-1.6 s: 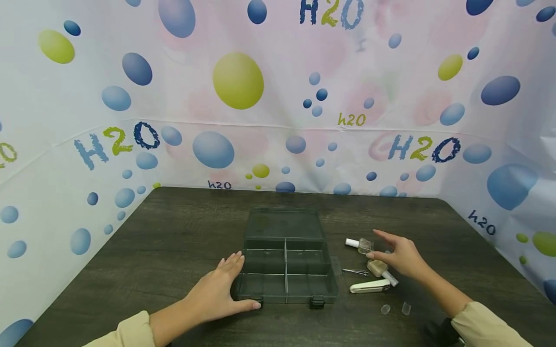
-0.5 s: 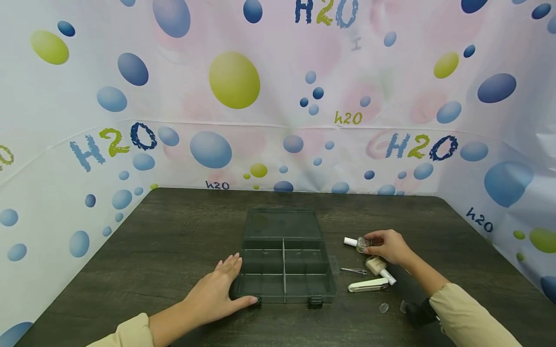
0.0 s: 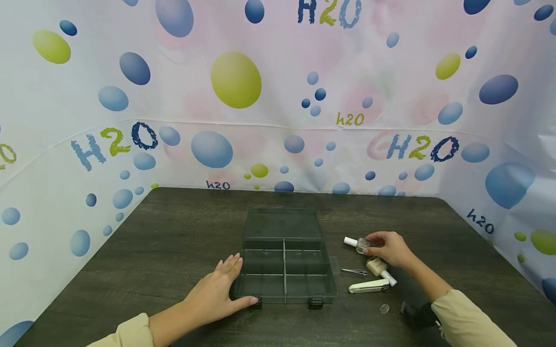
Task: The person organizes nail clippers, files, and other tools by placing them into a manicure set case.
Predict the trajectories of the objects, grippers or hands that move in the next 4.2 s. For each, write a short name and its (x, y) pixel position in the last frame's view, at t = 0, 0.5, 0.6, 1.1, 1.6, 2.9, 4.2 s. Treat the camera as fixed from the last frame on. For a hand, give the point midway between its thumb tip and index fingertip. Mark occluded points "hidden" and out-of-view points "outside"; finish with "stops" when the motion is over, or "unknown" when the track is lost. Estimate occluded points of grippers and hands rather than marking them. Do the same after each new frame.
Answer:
clear nail polish bottle with white cap: (360, 245) (353, 242) (351, 241) (338, 240) (316, 243) (306, 253) (308, 253)
right hand: (365, 248) (358, 244) (357, 244) (343, 241) (320, 243) (315, 261) (370, 252)

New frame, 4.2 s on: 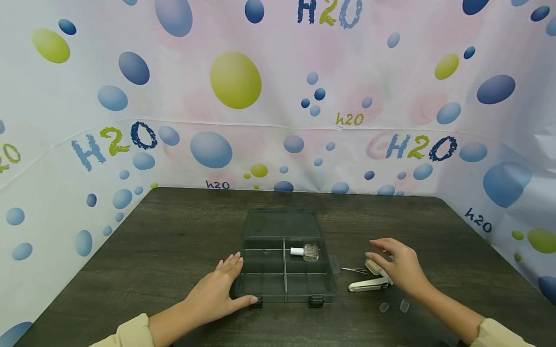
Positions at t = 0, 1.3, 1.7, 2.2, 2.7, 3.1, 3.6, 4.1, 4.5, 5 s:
beige nail polish bottle with white cap: (376, 268) (379, 267) (380, 266) (377, 262) (372, 252) (357, 248) (330, 248) (308, 252) (303, 254) (304, 256)
right hand: (368, 251) (390, 281) (392, 277) (389, 268) (384, 257) (368, 251) (340, 250) (318, 252) (311, 254) (311, 258)

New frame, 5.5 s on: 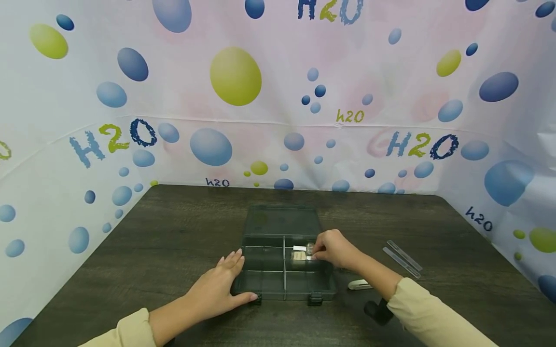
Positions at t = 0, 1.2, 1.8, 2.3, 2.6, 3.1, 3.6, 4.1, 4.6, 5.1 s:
large cream nail clipper: (360, 284) (360, 284) (360, 284) (370, 284) (369, 282) (367, 281) (367, 273) (345, 265) (314, 267) (307, 274)
right hand: (311, 258) (362, 264) (374, 282) (379, 286) (380, 288) (381, 289) (381, 280) (360, 270) (328, 270) (318, 276)

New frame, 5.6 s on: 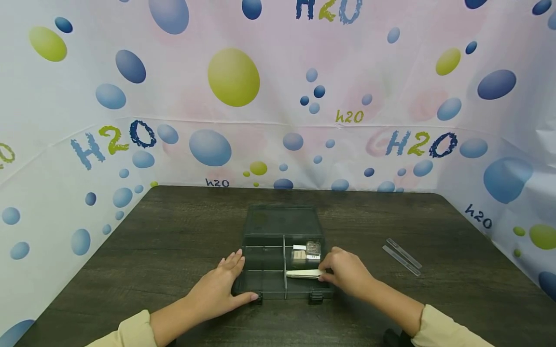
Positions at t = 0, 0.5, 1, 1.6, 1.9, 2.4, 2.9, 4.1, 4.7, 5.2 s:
small metal nail clipper: (354, 267) (354, 267) (354, 267) (354, 267) (354, 267) (353, 268) (354, 269) (338, 258) (310, 272) (305, 280)
right hand: (318, 278) (324, 264) (352, 256) (360, 273) (360, 273) (361, 276) (362, 275) (345, 263) (317, 275) (311, 283)

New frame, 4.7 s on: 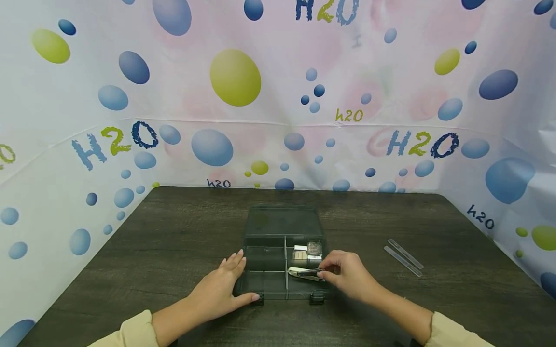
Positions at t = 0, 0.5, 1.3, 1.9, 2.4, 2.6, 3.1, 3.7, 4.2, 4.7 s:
small metal nail clipper: (311, 272) (306, 281) (307, 286) (312, 284) stops
right hand: (317, 275) (311, 283) (312, 286) (327, 264) (359, 268) (370, 277) (382, 297) (384, 304) (384, 304) (384, 299)

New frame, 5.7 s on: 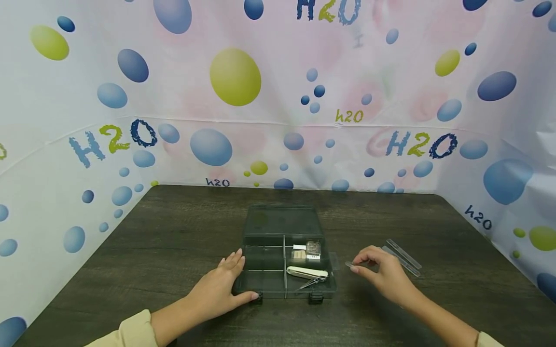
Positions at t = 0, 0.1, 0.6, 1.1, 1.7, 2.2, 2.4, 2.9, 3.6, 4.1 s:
clear artificial nail tip: (349, 264) (343, 262) (319, 251) (286, 245) (263, 245) (254, 253) stops
right hand: (352, 270) (347, 268) (320, 256) (288, 248) (264, 249) (254, 256) (253, 255) (260, 241) (289, 250) (318, 259)

